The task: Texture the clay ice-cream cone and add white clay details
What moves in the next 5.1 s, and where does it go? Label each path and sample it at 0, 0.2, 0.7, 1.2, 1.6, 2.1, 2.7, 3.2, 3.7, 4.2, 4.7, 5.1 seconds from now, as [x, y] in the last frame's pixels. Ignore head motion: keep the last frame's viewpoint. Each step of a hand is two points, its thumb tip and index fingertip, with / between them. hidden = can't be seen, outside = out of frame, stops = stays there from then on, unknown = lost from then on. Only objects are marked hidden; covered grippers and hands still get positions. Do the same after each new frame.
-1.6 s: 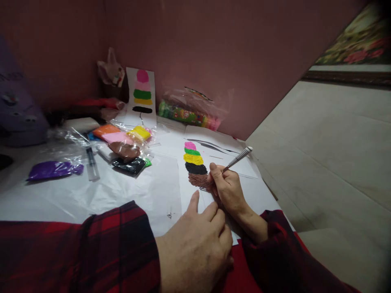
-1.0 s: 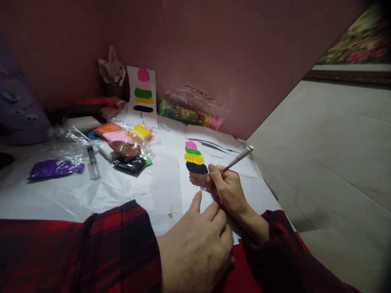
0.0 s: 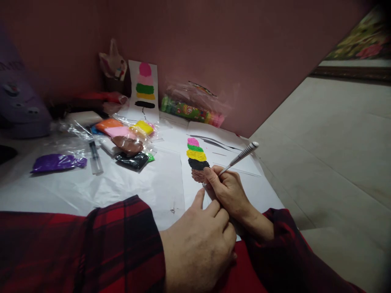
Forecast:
metal fork with striped handle: [227, 168] [227, 168] [227, 167] [227, 167] [227, 166] [231, 164] [228, 165] [226, 163] [228, 163] [227, 163] [236, 162] [246, 163]
right hand: [205, 167]/[210, 186] [204, 167]/[206, 184] [205, 167]/[210, 186] [205, 167]/[212, 186] [204, 166]/[210, 185] [208, 163]/[209, 181] [206, 163]/[207, 181] [202, 162]/[204, 181] [204, 161]/[205, 180] [202, 162]/[205, 182] [211, 157]/[211, 177] [224, 154]/[220, 174]

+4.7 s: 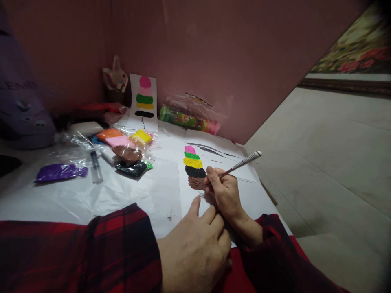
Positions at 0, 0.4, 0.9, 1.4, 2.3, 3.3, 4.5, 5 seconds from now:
metal fork with striped handle: [230, 170] [239, 171] [242, 171] [236, 173] [234, 172] [229, 175] [222, 177] [221, 177]
right hand: [207, 166]/[207, 184] [219, 162]/[215, 181] [221, 162]/[216, 182] [213, 165]/[211, 185] [210, 168]/[210, 187] [205, 172]/[206, 191] [197, 178]/[199, 195] [196, 179]/[196, 194]

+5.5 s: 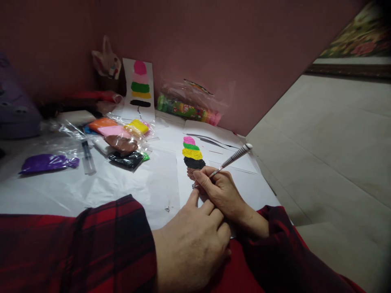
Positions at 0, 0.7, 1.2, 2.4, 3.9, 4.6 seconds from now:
metal fork with striped handle: [221, 168] [221, 167] [221, 168] [221, 169] [230, 159] [229, 159]
right hand: [194, 170]/[196, 186] [194, 171]/[197, 187] [195, 171]/[196, 186] [195, 172]/[197, 188] [213, 156]/[211, 177] [210, 156]/[210, 178]

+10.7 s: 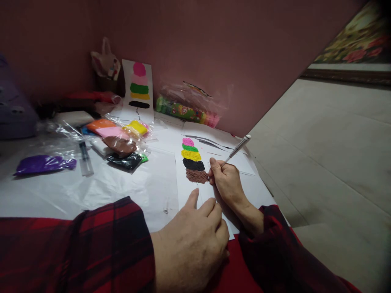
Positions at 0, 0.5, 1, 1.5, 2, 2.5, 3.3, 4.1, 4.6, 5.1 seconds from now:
metal fork with striped handle: [229, 159] [227, 159] [224, 161] [222, 169] [218, 183] [228, 177] [228, 165] [229, 166] [231, 165] [234, 164]
right hand: [210, 157]/[209, 176] [209, 158]/[209, 178] [205, 161]/[207, 180] [203, 164]/[203, 178] [201, 166]/[205, 181] [204, 164]/[208, 177] [206, 157]/[209, 178] [203, 159]/[207, 179] [206, 157]/[209, 177] [214, 153]/[214, 175]

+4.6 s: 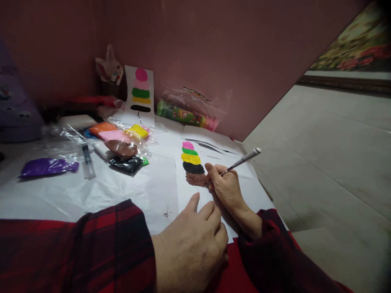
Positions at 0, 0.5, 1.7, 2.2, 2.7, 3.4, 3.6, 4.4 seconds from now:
metal fork with striped handle: [230, 168] [233, 168] [214, 167] stops
left hand: [230, 249]/[221, 235] [230, 248]/[221, 235] [230, 250]/[220, 236] [229, 245]/[215, 229] [228, 249]/[218, 232] [177, 148]/[169, 165] [150, 113]/[134, 130] [136, 134]/[133, 135]
right hand: [206, 161]/[209, 181] [214, 157]/[213, 178] [224, 165]/[221, 166] unknown

